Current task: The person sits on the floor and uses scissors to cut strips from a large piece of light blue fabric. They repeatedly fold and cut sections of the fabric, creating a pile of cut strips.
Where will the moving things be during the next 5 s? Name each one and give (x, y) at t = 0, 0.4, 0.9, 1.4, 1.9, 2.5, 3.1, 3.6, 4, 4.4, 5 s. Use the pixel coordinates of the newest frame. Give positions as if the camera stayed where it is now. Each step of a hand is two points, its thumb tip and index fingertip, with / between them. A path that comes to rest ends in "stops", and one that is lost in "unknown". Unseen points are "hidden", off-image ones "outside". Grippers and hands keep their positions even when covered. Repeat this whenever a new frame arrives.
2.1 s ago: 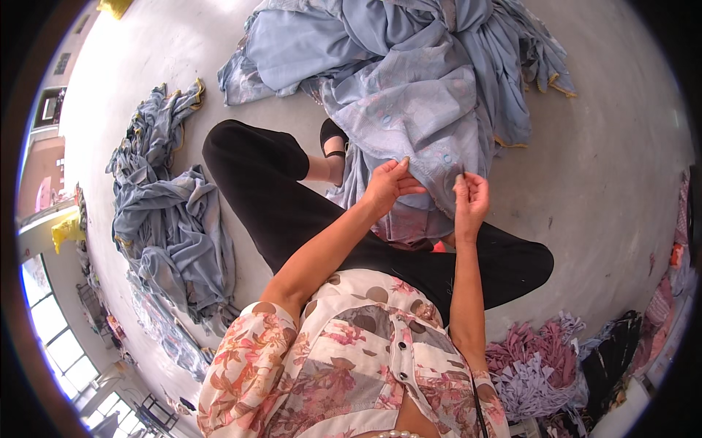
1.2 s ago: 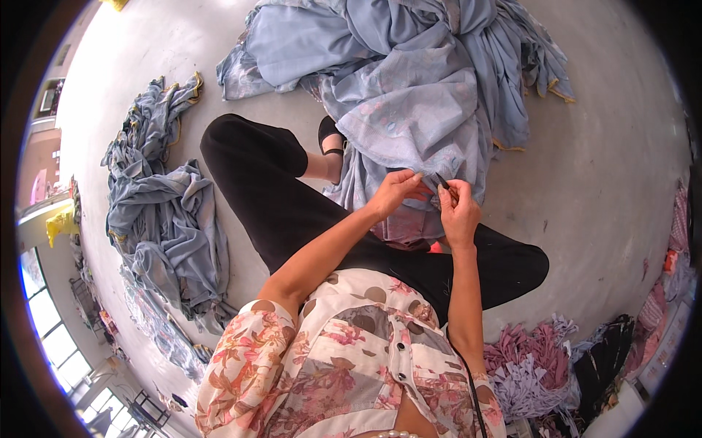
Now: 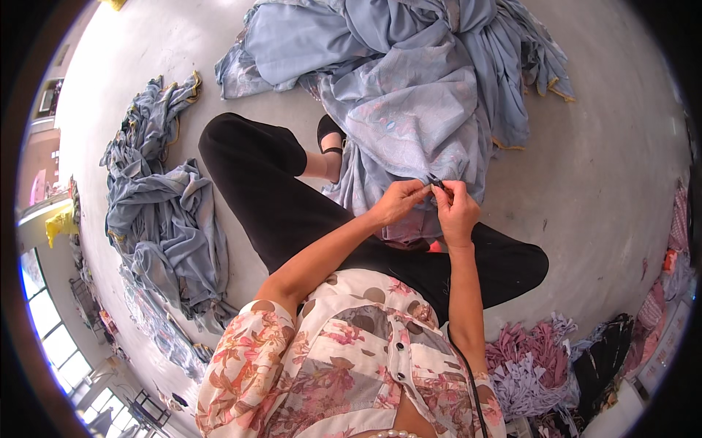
small thread snips: (440, 185) (452, 196) (448, 189) (464, 197) (455, 204) (451, 191) (449, 186) (449, 186) (463, 192) (445, 181) (436, 175)
left hand: (428, 189)/(428, 196) (431, 188)/(432, 197) (430, 187)/(428, 193) (431, 189)/(426, 195) (416, 163)/(416, 168) (415, 162)/(409, 168) (415, 163)/(407, 168) (417, 165)/(408, 169) (420, 169)/(414, 172) (423, 170)/(418, 175) (427, 184)/(427, 180)
right hand: (439, 187)/(449, 186) (441, 195)/(453, 183) (443, 188)/(452, 188) (454, 191)/(464, 183) (454, 205)/(455, 198) (446, 193)/(456, 188) (445, 189)/(455, 185) (444, 185)/(451, 184) (450, 181)/(455, 182) (441, 183)/(448, 182) (433, 180)/(445, 175)

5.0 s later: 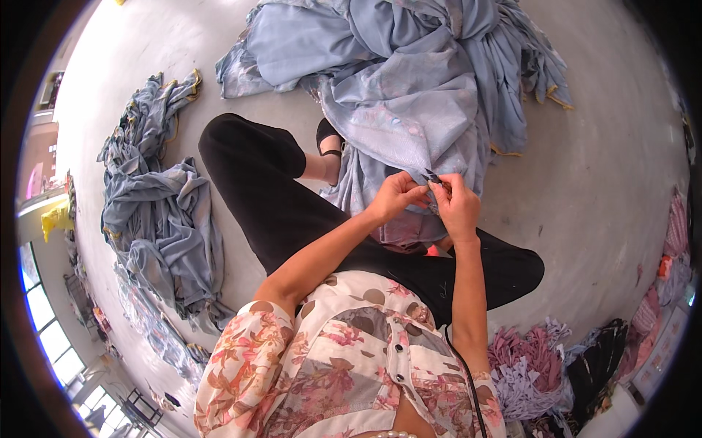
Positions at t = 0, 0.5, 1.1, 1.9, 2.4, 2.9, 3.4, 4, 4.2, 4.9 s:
small thread snips: (435, 180) (444, 190) (460, 212) (479, 239) (533, 251) (540, 249) (529, 234) (425, 172) (418, 166) (449, 190)
light blue patterned fabric piece: (412, 120) (411, 122) (412, 124) (416, 127) (432, 132) (436, 130) (438, 133) (436, 128) (432, 127) (427, 130)
left hand: (426, 188)/(426, 185) (429, 195)/(423, 192) (425, 203)/(415, 200) (392, 170)/(390, 158) (376, 162)/(369, 146) (359, 142)/(367, 135) (381, 147)/(390, 139) (376, 146)/(382, 132) (376, 146)/(382, 132) (430, 182)/(430, 180)
right hand: (432, 184)/(444, 180) (441, 190)/(447, 190) (452, 187)/(456, 186) (480, 239)/(481, 231) (524, 247)/(525, 248) (530, 246)/(530, 248) (515, 230)/(517, 229) (419, 170)/(425, 169) (413, 167)/(422, 164) (437, 187)/(441, 183)

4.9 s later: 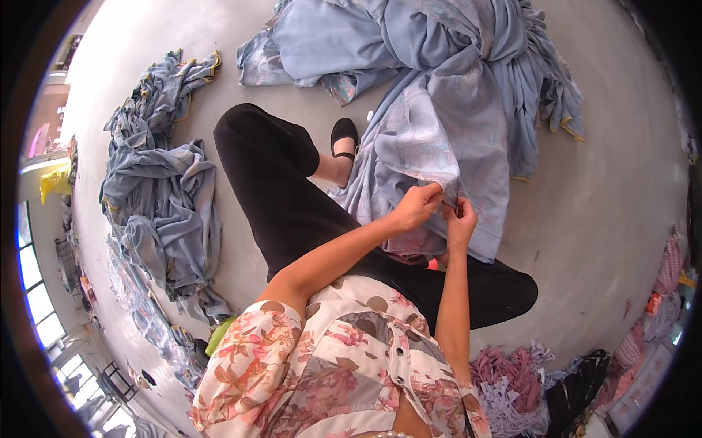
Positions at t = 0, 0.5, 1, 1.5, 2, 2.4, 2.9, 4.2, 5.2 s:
small thread snips: (457, 207) (535, 202) (607, 197) (660, 194) (636, 190) (607, 186) (548, 182) (514, 194) (475, 208)
light blue patterned fabric piece: (448, 148) (464, 144) (504, 141) (576, 121) (540, 95) stops
light blue patterned fabric piece: hidden hidden (442, 156) (442, 156) (442, 156) (436, 160) (486, 151) (445, 137) (435, 137)
left hand: (441, 198)/(441, 196) (423, 185)/(423, 160) (477, 237)/(481, 230) (409, 201)/(410, 196) (395, 224)/(393, 221) (412, 237)/(420, 208) (447, 217)/(447, 192) (428, 158)/(432, 155) (390, 141)/(397, 139)
right hand: (446, 203)/(450, 200) (493, 227)/(497, 224) (487, 218)/(483, 210) (640, 182)/(647, 190) (431, 216)/(444, 216) (454, 214)/(448, 217) (547, 178)/(537, 171) (516, 176)/(507, 176) (465, 192)/(469, 192)

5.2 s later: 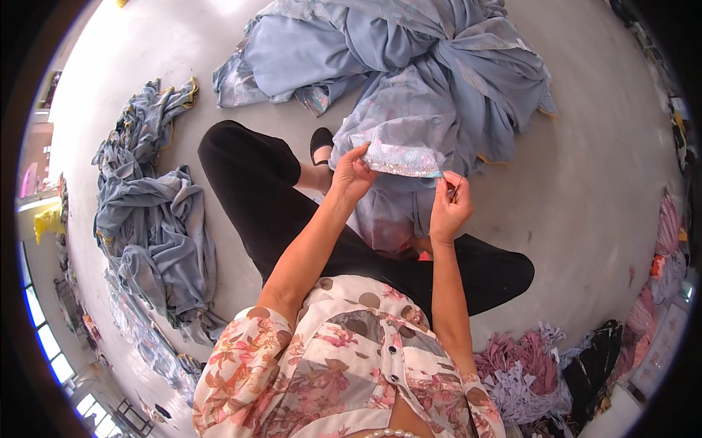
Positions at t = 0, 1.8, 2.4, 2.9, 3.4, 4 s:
small thread snips: (453, 193) (430, 195) (468, 197) (518, 239) (540, 256) (506, 261)
light blue patterned fabric piece: (406, 131) (406, 140) (410, 141) (429, 150) (405, 145) (414, 149)
left hand: (363, 142)/(370, 139) (388, 178)/(397, 176) (361, 168)/(369, 163) (359, 153)/(371, 158) (212, 106)/(224, 89) (422, 177)/(435, 209)
right hand: (441, 179)/(445, 177) (423, 198)/(438, 188) (463, 195)/(467, 190) (504, 228)/(507, 230) (533, 244)/(534, 245) (503, 252)/(507, 250)

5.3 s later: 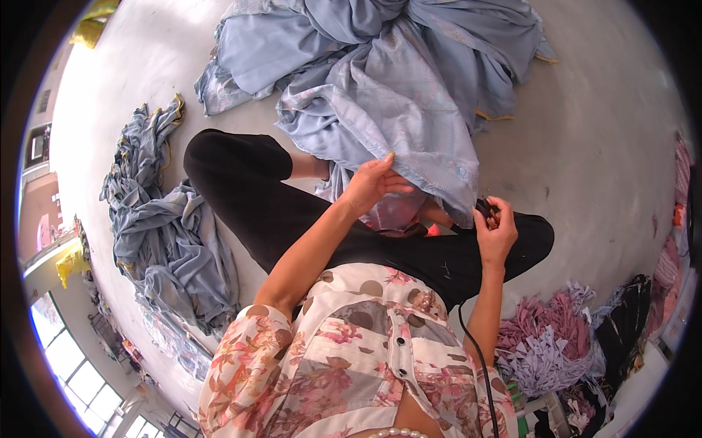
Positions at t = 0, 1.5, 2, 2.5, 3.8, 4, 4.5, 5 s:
small thread snips: (486, 210) (426, 175) (442, 167) (435, 196) (426, 184) (420, 177) (417, 173) (442, 165)
light blue patterned fabric piece: (389, 120) (376, 111) stops
left hand: (389, 154)/(408, 163) (398, 164)/(402, 169) (399, 166)/(404, 172) (383, 161)/(387, 151) (365, 148)/(384, 147) (364, 148)/(380, 151) (365, 150)/(375, 154) (363, 149)/(375, 155)
right hand: (478, 210)/(491, 202) (423, 177)/(430, 175) (435, 169)/(439, 166) (434, 196)/(434, 190) (418, 186)/(431, 180) (413, 182)/(426, 176) (412, 176)/(423, 173) (432, 164)/(438, 163)

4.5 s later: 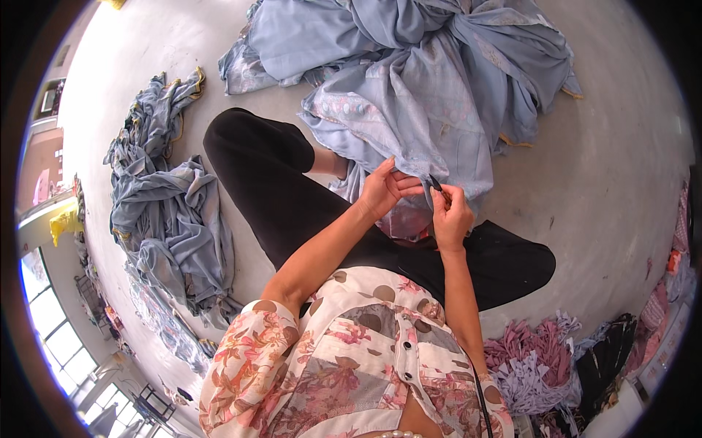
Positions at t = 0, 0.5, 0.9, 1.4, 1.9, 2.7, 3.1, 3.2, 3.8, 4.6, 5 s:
small thread snips: (439, 188) (464, 185) (440, 180) (435, 175) (429, 170) (431, 172) (441, 180) (449, 185) (508, 209) hidden hidden
light blue patterned fabric piece: (406, 118) (406, 120) (406, 118) (404, 117) (401, 117) (400, 118) (393, 123) (392, 122) (408, 125) (410, 136) (413, 130)
left hand: (391, 157)/(401, 163) (389, 156)/(401, 164) (394, 153)/(406, 159) (393, 152)/(404, 160) (399, 156)/(409, 163) (401, 156)/(408, 167) (401, 154)/(413, 162) (382, 146)/(400, 147) (394, 144)/(410, 148) (465, 223)/(472, 231) (460, 230)/(463, 241)
right hand: (434, 191)/(445, 189) (455, 182)/(460, 182) (429, 175)/(434, 177) (433, 178)/(442, 173) (418, 167)/(425, 169) (424, 175)/(437, 169) (433, 181)/(439, 177) (441, 186)/(446, 185) (501, 208)/(504, 208) (475, 195)/(473, 190) (454, 195)/(450, 187)

